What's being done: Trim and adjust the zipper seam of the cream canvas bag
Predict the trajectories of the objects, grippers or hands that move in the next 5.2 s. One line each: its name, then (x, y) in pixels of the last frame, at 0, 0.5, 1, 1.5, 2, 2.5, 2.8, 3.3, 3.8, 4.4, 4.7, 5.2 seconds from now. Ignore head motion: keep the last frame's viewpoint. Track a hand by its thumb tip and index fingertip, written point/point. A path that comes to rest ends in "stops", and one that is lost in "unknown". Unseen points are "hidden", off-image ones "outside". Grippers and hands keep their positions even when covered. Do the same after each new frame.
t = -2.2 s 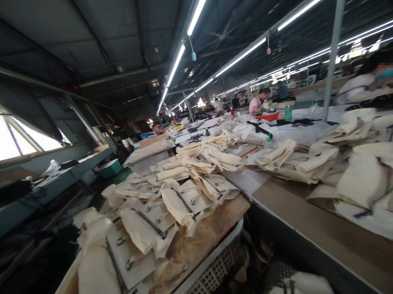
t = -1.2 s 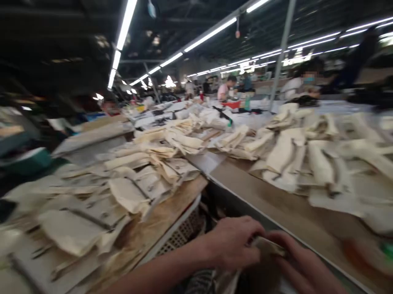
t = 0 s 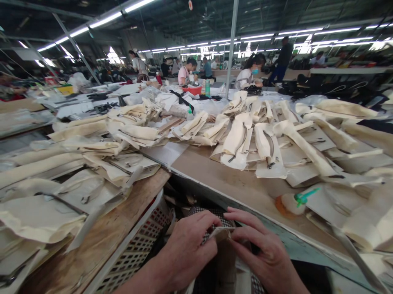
cream canvas bag: (223, 263) (224, 260) (223, 262) (221, 260) (220, 260) (221, 260) (218, 262) (220, 254) (220, 251) (215, 250) (212, 248) (218, 254)
left hand: (212, 239)/(222, 236) (214, 237)/(223, 234) (211, 241)/(222, 237) (212, 239)/(222, 239) (219, 238)/(220, 235) (226, 233)/(221, 236) (226, 232)/(220, 235) (229, 228)/(229, 230) (233, 225)/(229, 227) (229, 225)/(227, 226) (224, 224)/(225, 224) (218, 229)/(222, 226)
right hand: (235, 238)/(231, 243) (234, 231)/(232, 234) (232, 235)/(227, 243) (234, 229)/(230, 236) (229, 230)/(226, 236) (233, 238)/(237, 229) (235, 239)/(232, 228) (236, 237)/(225, 227) (231, 240)/(231, 232) (229, 228)/(228, 236) (227, 229)/(225, 235) (233, 232)/(226, 227)

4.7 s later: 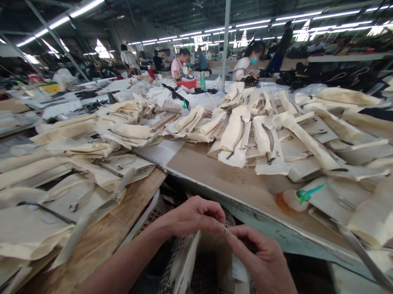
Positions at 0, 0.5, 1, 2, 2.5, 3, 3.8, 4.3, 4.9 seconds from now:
cream canvas bag: (210, 260) (217, 266) (222, 271) (222, 268) (224, 267) (223, 269) (221, 270) (222, 270) (229, 273)
left hand: (223, 231)/(224, 231) (217, 236)/(221, 233) (224, 238)/(231, 239) (228, 235)/(234, 237) (226, 231)/(231, 234) (226, 236)/(232, 238) (234, 241)/(235, 239) (234, 239)/(235, 242) (236, 239)/(237, 241)
right hand: (227, 236)/(224, 242) (233, 240)/(225, 233) (234, 242)/(226, 234) (244, 243)/(240, 242) (249, 240)/(239, 239) (246, 241)/(242, 247) (244, 244)/(245, 254) (245, 245)/(244, 252) (246, 240)/(258, 251)

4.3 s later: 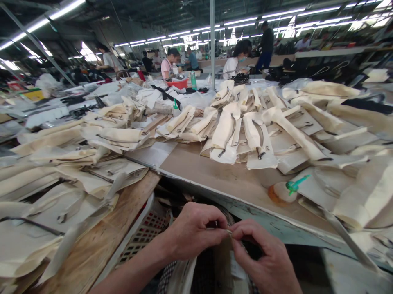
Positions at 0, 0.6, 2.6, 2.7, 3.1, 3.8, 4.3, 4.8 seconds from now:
cream canvas bag: (214, 266) (220, 269) hidden hidden hidden (209, 271) (210, 266) (223, 249)
right hand: (236, 240)/(234, 246) (237, 235)/(248, 245) unknown

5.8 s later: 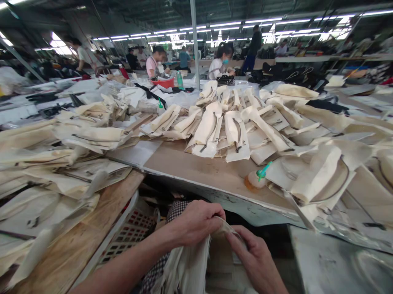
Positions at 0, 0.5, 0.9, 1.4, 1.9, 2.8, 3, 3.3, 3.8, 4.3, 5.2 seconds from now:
cream canvas bag: (208, 260) (199, 256) (187, 252) (183, 248) (183, 261) (192, 254) (198, 255) (212, 261) (222, 263) (224, 261) (207, 253)
left hand: (217, 223)/(223, 229) (203, 229)/(209, 225) (179, 233)/(186, 228) (169, 241)/(179, 221) (169, 245)/(177, 222) (193, 222)/(198, 226) (201, 221)/(205, 226) (218, 221)/(221, 226) (230, 215)/(230, 221) (231, 213)/(231, 217) (214, 214)/(214, 217)
right hand: (227, 235)/(221, 235) (218, 228)/(207, 229) (203, 226)/(196, 216) (197, 233)/(193, 218) (198, 262)/(198, 225) (208, 237)/(200, 223) (215, 227)/(206, 217) (231, 223)/(220, 219) (242, 223)/(234, 217) (241, 219)/(233, 213) (222, 218)/(214, 214)

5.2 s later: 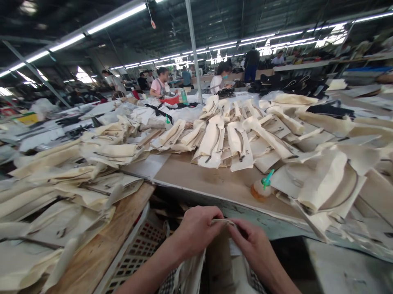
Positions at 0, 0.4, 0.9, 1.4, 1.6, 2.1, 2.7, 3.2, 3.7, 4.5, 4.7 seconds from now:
cream canvas bag: (216, 261) (209, 263) (208, 261) (209, 263) (208, 264) (206, 262) (202, 260) (205, 260) (203, 262) (199, 255) (211, 257)
left hand: (221, 223)/(222, 226) (212, 225)/(213, 231) (205, 225)/(210, 225) (205, 228)/(208, 234) (203, 229)/(207, 235) (203, 228)/(210, 232) (196, 227)/(201, 230) (199, 226)/(204, 229) (194, 227)/(200, 232) (201, 230)/(206, 224) (206, 235)/(213, 228)
right hand: (229, 226)/(222, 223) (220, 228)/(212, 226) (218, 228)/(210, 226) (217, 231)/(209, 227) (216, 232)/(208, 227) (216, 229)/(208, 228) (212, 229)/(206, 227) (213, 230)/(206, 226) (213, 229)/(206, 227) (211, 227)/(204, 226) (221, 223)/(214, 226)

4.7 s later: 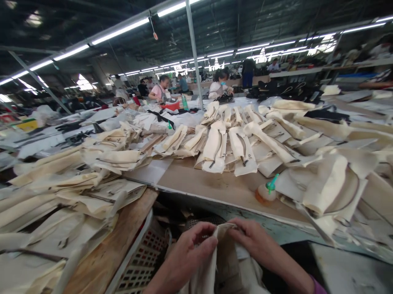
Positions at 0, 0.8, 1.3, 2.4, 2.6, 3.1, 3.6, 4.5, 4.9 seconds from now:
cream canvas bag: (222, 263) outside outside outside outside outside (227, 263) (256, 273) (238, 266)
left hand: (216, 240)/(222, 234) outside/(257, 255) (267, 268)/(265, 274) (273, 263)/(272, 268) (274, 264)/(272, 269) (262, 254)/(260, 259) (202, 248)/(213, 242) (256, 236)/(260, 238) (237, 233)/(245, 239)
right hand: (229, 228)/(223, 231) (269, 250)/(277, 270) (282, 285)/outside (287, 281)/outside (287, 281)/(281, 292) (274, 276)/(265, 273) (233, 222)/(227, 229) (263, 245)/(255, 241) (251, 235)/(240, 238)

